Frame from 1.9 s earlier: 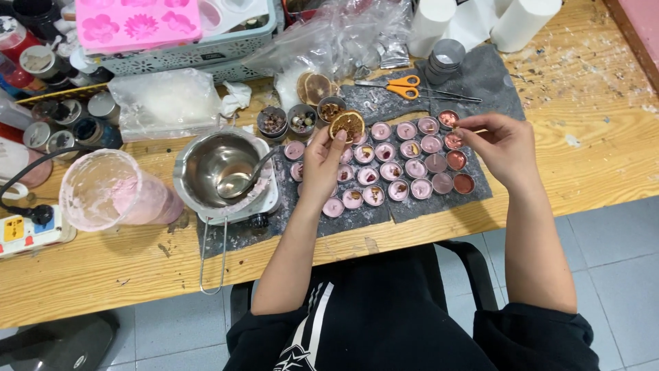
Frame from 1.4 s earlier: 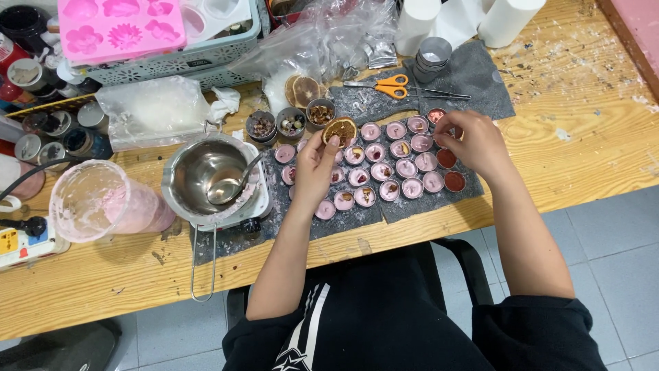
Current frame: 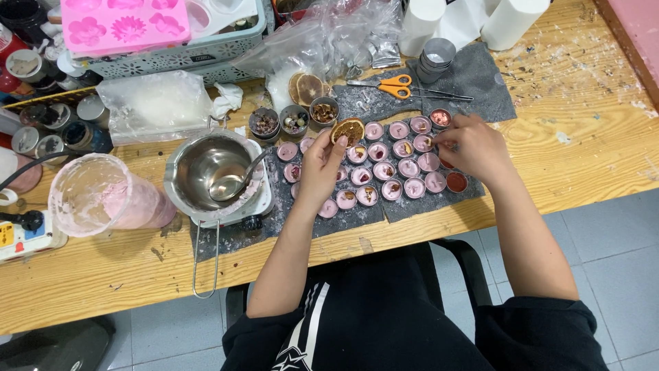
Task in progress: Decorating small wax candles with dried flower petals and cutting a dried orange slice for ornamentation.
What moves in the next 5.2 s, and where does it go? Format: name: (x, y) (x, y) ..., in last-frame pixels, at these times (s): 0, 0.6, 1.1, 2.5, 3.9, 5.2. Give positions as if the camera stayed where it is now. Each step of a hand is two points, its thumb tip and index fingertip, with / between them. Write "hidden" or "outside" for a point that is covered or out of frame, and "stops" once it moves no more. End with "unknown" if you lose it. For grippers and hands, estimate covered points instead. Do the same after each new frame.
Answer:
dried orange slice: (348, 132) (348, 132) (349, 132) (328, 117) (329, 97) (323, 110)
orange-handled scissors: (386, 86) (386, 86) (386, 86) (380, 79) (372, 127) (338, 159)
left hand: (345, 139)/(350, 132) (345, 139)/(351, 133) (343, 139)/(348, 134) (323, 128)/(321, 120) (328, 111)/(323, 103) (317, 119)/(320, 118)
right hand: (443, 151)/(437, 142) (440, 150)/(433, 143) (393, 137)/(391, 129) (405, 83)/(404, 76) (375, 149)/(373, 147) (349, 177)/(356, 180)

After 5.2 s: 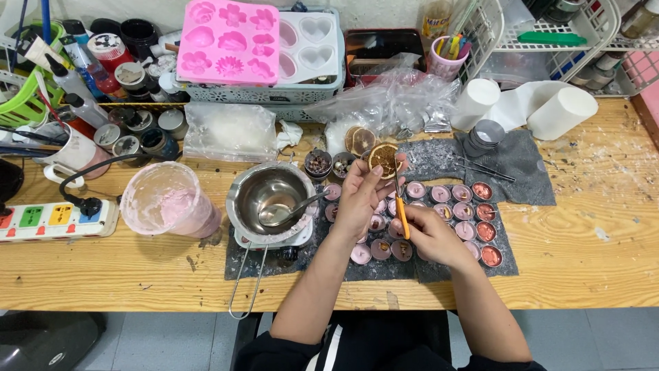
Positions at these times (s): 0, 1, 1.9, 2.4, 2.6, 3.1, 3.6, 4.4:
dried orange slice: (384, 160) (376, 157) (374, 160) (384, 163) (382, 162) (387, 165) (384, 202) (357, 264)
orange-handled scissors: (401, 206) (403, 207) (447, 219) (441, 150) (441, 167) stops
small dried orange piece: hidden hidden hidden hidden hidden (393, 185) (439, 200) (384, 213)
left hand: (378, 167)/(380, 166) (369, 164)/(374, 165) (368, 167)/(376, 164) (375, 167)/(382, 169) (374, 166)/(382, 168) (378, 169)/(384, 170) (378, 206)/(379, 194) (373, 259)/(363, 258)
right hand: (393, 224)/(398, 228) (405, 229)/(407, 241) (450, 242)/(443, 247) (459, 160)/(468, 147) (434, 144)/(440, 140) (397, 187)/(397, 179) (447, 205)/(446, 198) (389, 218)/(385, 212)

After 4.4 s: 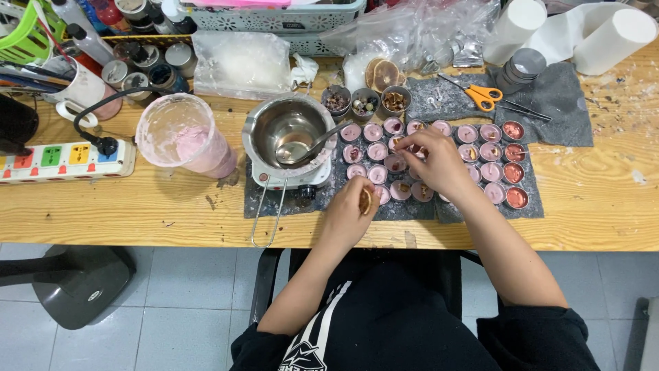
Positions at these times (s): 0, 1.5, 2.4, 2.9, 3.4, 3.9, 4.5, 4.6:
dried orange slice: (366, 201) (382, 178) (385, 177) (385, 177) (384, 176) (385, 175) (389, 166) (401, 163)
small dried orange piece: (395, 148) (381, 142) hidden hidden hidden hidden hidden hidden
left hand: (383, 196)/(372, 195) (373, 184)/(373, 143) (383, 191)/(374, 144) (382, 189)/(376, 144) (381, 188)/(375, 143) (379, 187)/(375, 142) (390, 176)/(377, 127) (400, 174)/(390, 119)
right hand: (401, 154)/(397, 147) (386, 146)/(385, 140) (392, 157)/(386, 149) (392, 158)/(384, 149) (394, 157)/(385, 147) (394, 156)/(385, 148) (430, 138)/(423, 131) (419, 157)/(414, 150)

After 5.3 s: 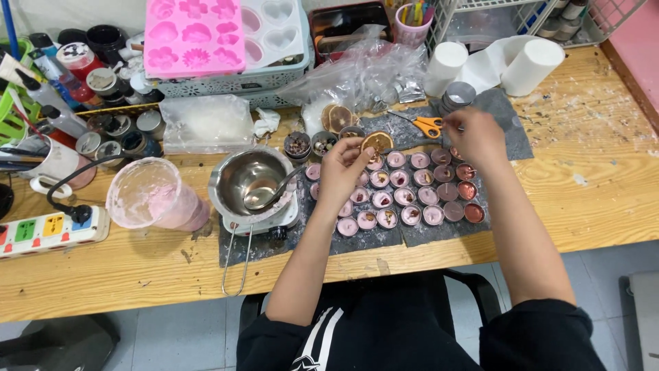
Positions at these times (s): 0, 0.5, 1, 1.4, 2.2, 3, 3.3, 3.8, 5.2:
dried orange slice: (377, 144) (371, 136) (383, 137) (397, 147) (387, 146) (389, 151) (389, 149) (390, 147) (371, 120)
orange-handled scissors: (420, 124) (418, 118) (437, 123) (437, 126) (438, 140) (429, 137) (428, 136) (429, 136) (384, 164)
left hand: (370, 151)/(367, 143) (360, 145)/(360, 139) (370, 143)/(374, 132) (386, 143)/(393, 128) (373, 149)/(376, 136) (376, 145)/(381, 137) (376, 146)/(380, 137) (378, 145)/(381, 136) (367, 136)/(366, 140)
right hand: (444, 121)/(446, 113) (438, 126)/(442, 121) (432, 143)/(427, 142) (415, 146)/(414, 143) (409, 152)/(406, 147) (409, 155)/(406, 157) (409, 155)/(405, 156) (408, 153)/(405, 153) (377, 189)/(382, 189)

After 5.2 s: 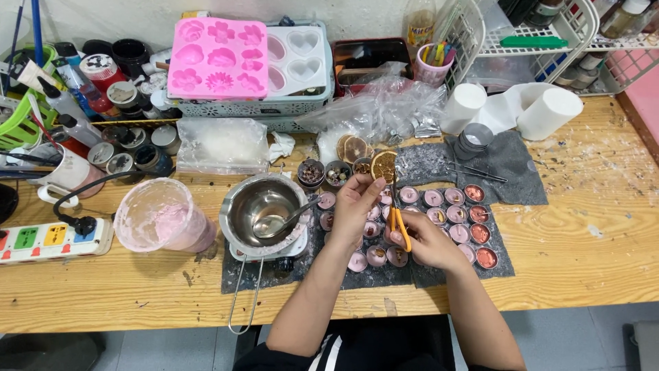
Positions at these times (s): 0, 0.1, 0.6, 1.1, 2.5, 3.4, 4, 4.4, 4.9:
dried orange slice: (384, 166) (387, 168) (382, 167) (379, 167) (372, 169) (374, 169) (361, 165) (370, 169) (379, 174)
orange-handled scissors: (395, 211) (396, 211) (392, 212) (393, 209) (389, 209) (389, 207) (398, 216) (448, 167) (434, 160)
left hand: (380, 182)/(378, 185) (381, 183)/(380, 185) (379, 183)/(377, 185) (379, 184)/(376, 183) (368, 177)/(382, 171) (370, 177)/(385, 177) (354, 171)/(370, 164) (363, 174)/(379, 171) (372, 177)/(388, 175)
right hand: (387, 238)/(392, 236) (388, 234)/(392, 233) (384, 237)/(390, 234) (385, 232)/(389, 233) (383, 231)/(390, 240) (384, 227)/(390, 240) (403, 236)/(401, 248) (460, 182)/(467, 178) (414, 159)/(416, 153)

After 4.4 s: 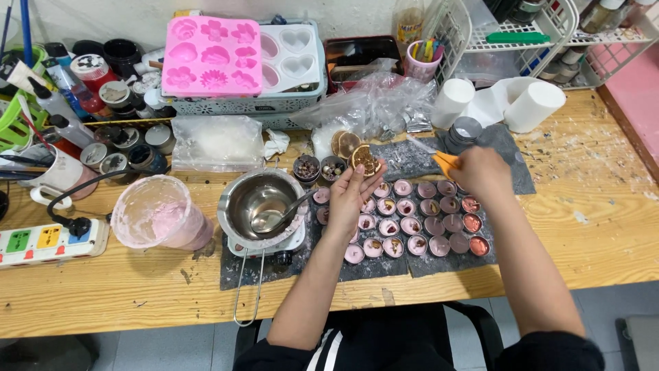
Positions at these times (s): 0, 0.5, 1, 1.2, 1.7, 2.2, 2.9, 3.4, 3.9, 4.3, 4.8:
dried orange slice: (364, 160) (374, 164) (381, 169) (374, 164) (364, 165) (348, 145) (382, 152) (366, 161) stops
orange-handled scissors: (440, 158) (426, 152) stops
small dried orange piece: hidden hidden (394, 174) (409, 168) (408, 173) (407, 176) (414, 176) (403, 192) (434, 196) (442, 194) (452, 214)
left hand: (358, 165)/(373, 162) (367, 168)/(382, 166) (374, 174)/(386, 171) (372, 175)/(373, 172) (362, 170)/(359, 165) (348, 159)/(351, 160) (394, 167)/(392, 155) (400, 197)/(398, 191) (386, 214)/(386, 205) (387, 223)/(388, 210) (405, 234)/(406, 219)
right hand: (451, 172)/(458, 168) (407, 150)/(409, 144) (393, 178)/(395, 172) (412, 173)/(413, 167) (413, 175)/(412, 169) (414, 180)/(414, 173) (418, 182)/(420, 172) (409, 196)/(412, 183) (440, 200)/(446, 192) (447, 200)/(453, 192) (461, 216)/(464, 206)

